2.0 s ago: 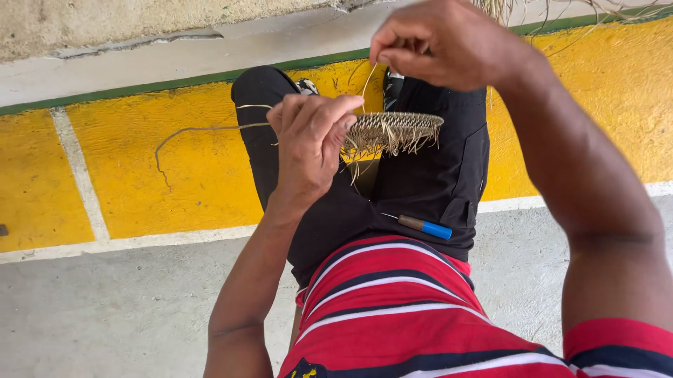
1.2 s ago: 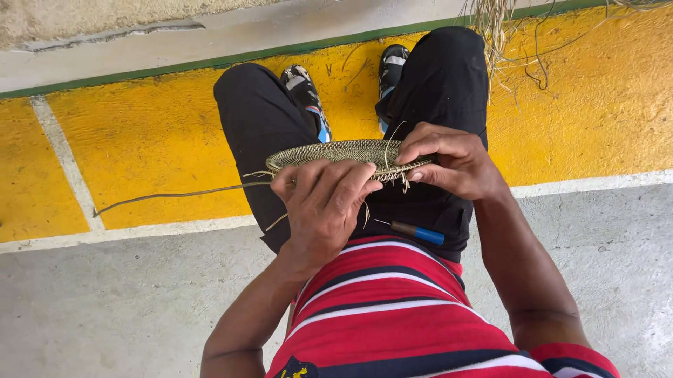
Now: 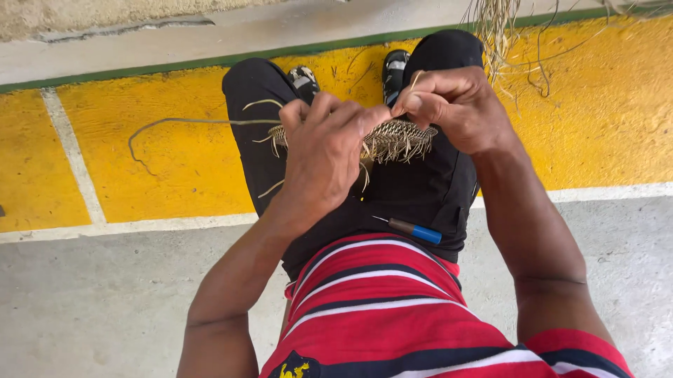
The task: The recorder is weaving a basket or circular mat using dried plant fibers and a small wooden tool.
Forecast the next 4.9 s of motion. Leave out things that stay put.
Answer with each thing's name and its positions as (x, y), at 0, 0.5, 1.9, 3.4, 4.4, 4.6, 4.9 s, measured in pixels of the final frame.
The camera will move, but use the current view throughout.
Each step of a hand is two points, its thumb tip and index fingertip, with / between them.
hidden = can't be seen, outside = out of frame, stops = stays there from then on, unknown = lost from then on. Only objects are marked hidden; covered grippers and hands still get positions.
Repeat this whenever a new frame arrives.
round woven fiber mat: (360, 139) (354, 120) (364, 118) (353, 120) stops
left hand: (365, 131)/(389, 108) (364, 92)/(387, 71) (371, 93)/(384, 82) (370, 81)/(384, 76) (380, 86)/(397, 63) stops
right hand: (410, 103)/(402, 109) (398, 108)/(408, 93) (395, 60)/(389, 52) (393, 87)/(404, 79) (407, 74)/(413, 79) (405, 82)/(411, 81) (409, 73)/(415, 82)

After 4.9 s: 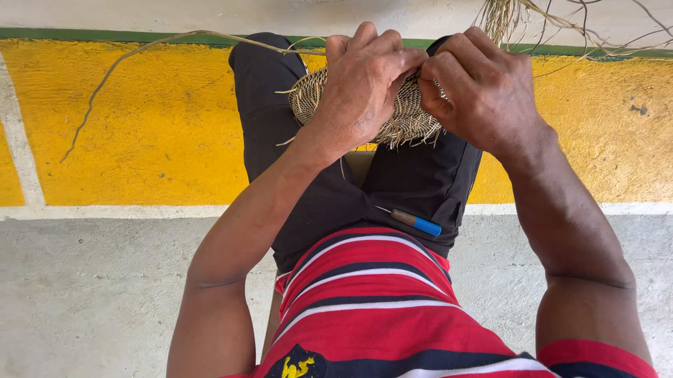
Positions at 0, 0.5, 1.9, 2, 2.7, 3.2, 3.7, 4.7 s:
round woven fiber mat: (369, 106) (370, 106) (359, 127) (359, 127) (382, 133) (386, 140) (385, 140) (359, 146)
left hand: (401, 78)/(425, 54) (404, 76)/(428, 56) (384, 155)/(385, 140) (385, 153)/(386, 140) (391, 143)/(389, 129) (389, 145)/(386, 136) (386, 157)/(383, 143) (329, 158)/(333, 148)
right hand: (433, 71)/(440, 79) (418, 74)/(431, 73) (398, 139)/(402, 130) (397, 131)/(402, 123) (407, 116)/(400, 108) (394, 136)/(400, 135) (417, 153)/(418, 136) (403, 186)/(397, 175)

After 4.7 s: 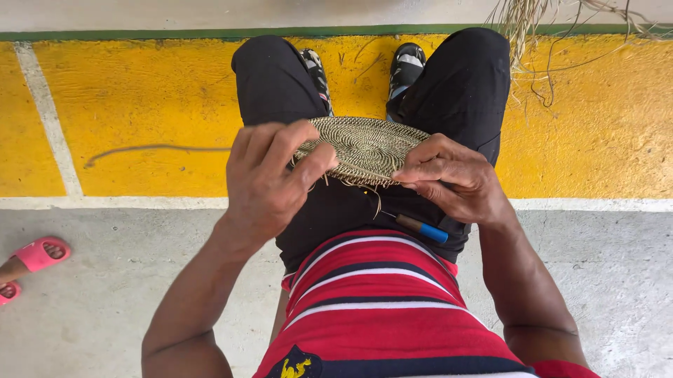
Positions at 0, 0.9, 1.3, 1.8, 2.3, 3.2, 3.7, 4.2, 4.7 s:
round woven fiber mat: (360, 149) (349, 141) (371, 135) (383, 129) (382, 120) (382, 109) (387, 112) (383, 108) (385, 106)
awl with blue handle: (422, 228) (422, 228) (422, 228) (422, 228) (422, 228) (422, 228) (422, 228) (419, 193) (414, 144)
left hand: (328, 163)/(331, 153) (341, 143)/(345, 136) (386, 142)/(387, 128) (387, 133)/(387, 120) (378, 117)/(403, 88) (383, 100)/(399, 82) (385, 81)/(388, 60) (392, 71)/(390, 64) (391, 94)/(392, 82)
right hand: (409, 188)/(401, 178) (416, 171)/(386, 156) (424, 130)/(416, 101) (397, 117)/(397, 116) (399, 109)/(400, 99) (395, 103)/(395, 87) (411, 101)/(422, 82) (412, 210)/(421, 182) (412, 154)/(412, 114)

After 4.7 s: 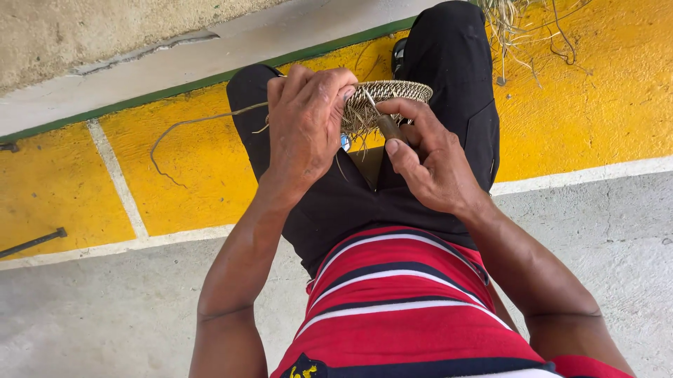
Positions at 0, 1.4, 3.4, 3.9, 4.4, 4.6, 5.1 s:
round woven fiber mat: (352, 105) (344, 134) (361, 139) (359, 138) (350, 131) (340, 131) (340, 131)
awl with blue handle: (392, 134) (377, 183) (371, 49) (372, 47) (355, 33) (322, 30) (322, 30)
left hand: (355, 93)/(353, 83) (323, 130)/(320, 118) (345, 74)/(339, 66) (345, 72)/(340, 65) (331, 59)/(327, 50) (300, 30)/(294, 20) (182, 23)/(203, 26)
right hand: (394, 144)/(387, 107) (466, 147)/(434, 123) unknown

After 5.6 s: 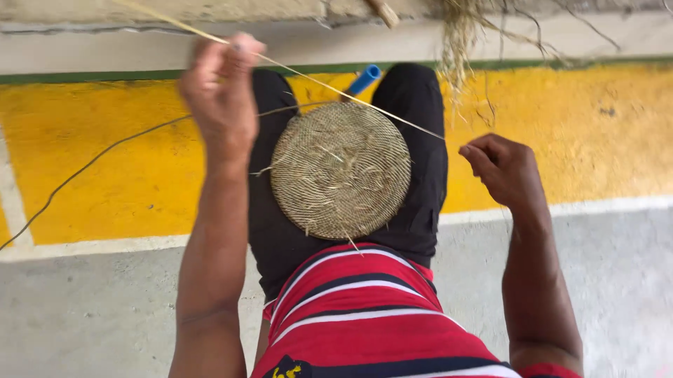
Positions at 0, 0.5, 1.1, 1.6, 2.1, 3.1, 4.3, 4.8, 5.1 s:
round woven fiber mat: (341, 170) (341, 170) (341, 170) (341, 170) (340, 151) (338, 100) (344, 138) (348, 138) (341, 143)
awl with blue handle: (359, 85) (359, 85) (359, 85) (359, 85) (375, 117) (383, 227) (403, 231) stops
long pale fiber strand: (331, 88) (339, 99) (395, 125) (428, 148) (444, 157) hidden (389, 184) (385, 190) (389, 176)
left hand: (241, 43)/(249, 52) (210, 28)/(224, 47) (414, 174)/(406, 176) (316, 81)/(317, 83) (331, 92)/(327, 91) (356, 89)/(359, 87) (368, 129)/(365, 120) (361, 132)/(363, 121) (362, 135)/(357, 122)
right hand: (465, 151)/(467, 155) (504, 180)/(507, 184) (390, 109)/(382, 106) (411, 115)/(405, 108) (446, 119)/(448, 117) (393, 237)/(391, 228) (377, 140)/(377, 152) (373, 146)/(372, 152) (370, 123)/(363, 122)

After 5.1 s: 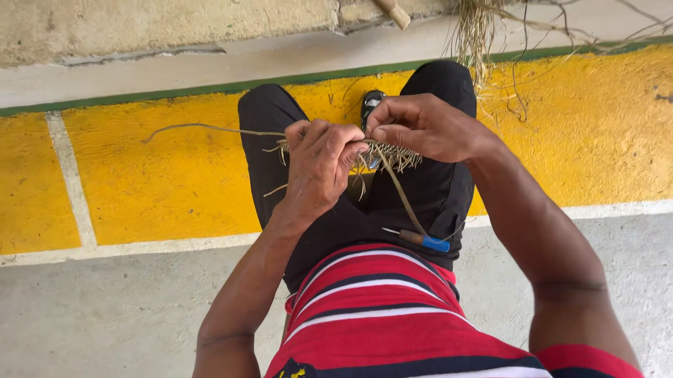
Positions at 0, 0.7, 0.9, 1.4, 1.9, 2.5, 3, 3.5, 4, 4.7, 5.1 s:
small knife with wooden handle: (392, 11) (392, 11) outside outside (425, 80) (440, 73) (485, 67) (456, 104) (451, 88) (474, 103) (452, 118)
long pale fiber strand: (397, 187) (380, 124) (345, 100) (341, 76) (389, 95) (395, 96) (390, 106) (409, 107) (410, 98) (392, 85) (408, 119)
left hand: (367, 147)/(360, 135) (386, 118)/(385, 108) (342, 99)/(353, 97) (343, 80)/(349, 83) (384, 87)/(380, 90) (391, 98)/(388, 101) (381, 100)/(377, 102) (398, 123)/(393, 126) (402, 116)/(394, 117) (384, 102)/(380, 106) (393, 138)/(390, 143)
right hand: (377, 134)/(371, 134) (422, 6)/(411, 7) outside outside (424, 87)/(414, 57) (433, 76)/(434, 51) (486, 50)/(481, 31) (458, 83)/(447, 76) (448, 89)/(444, 58) (477, 91)/(461, 67) (456, 100)/(443, 95)

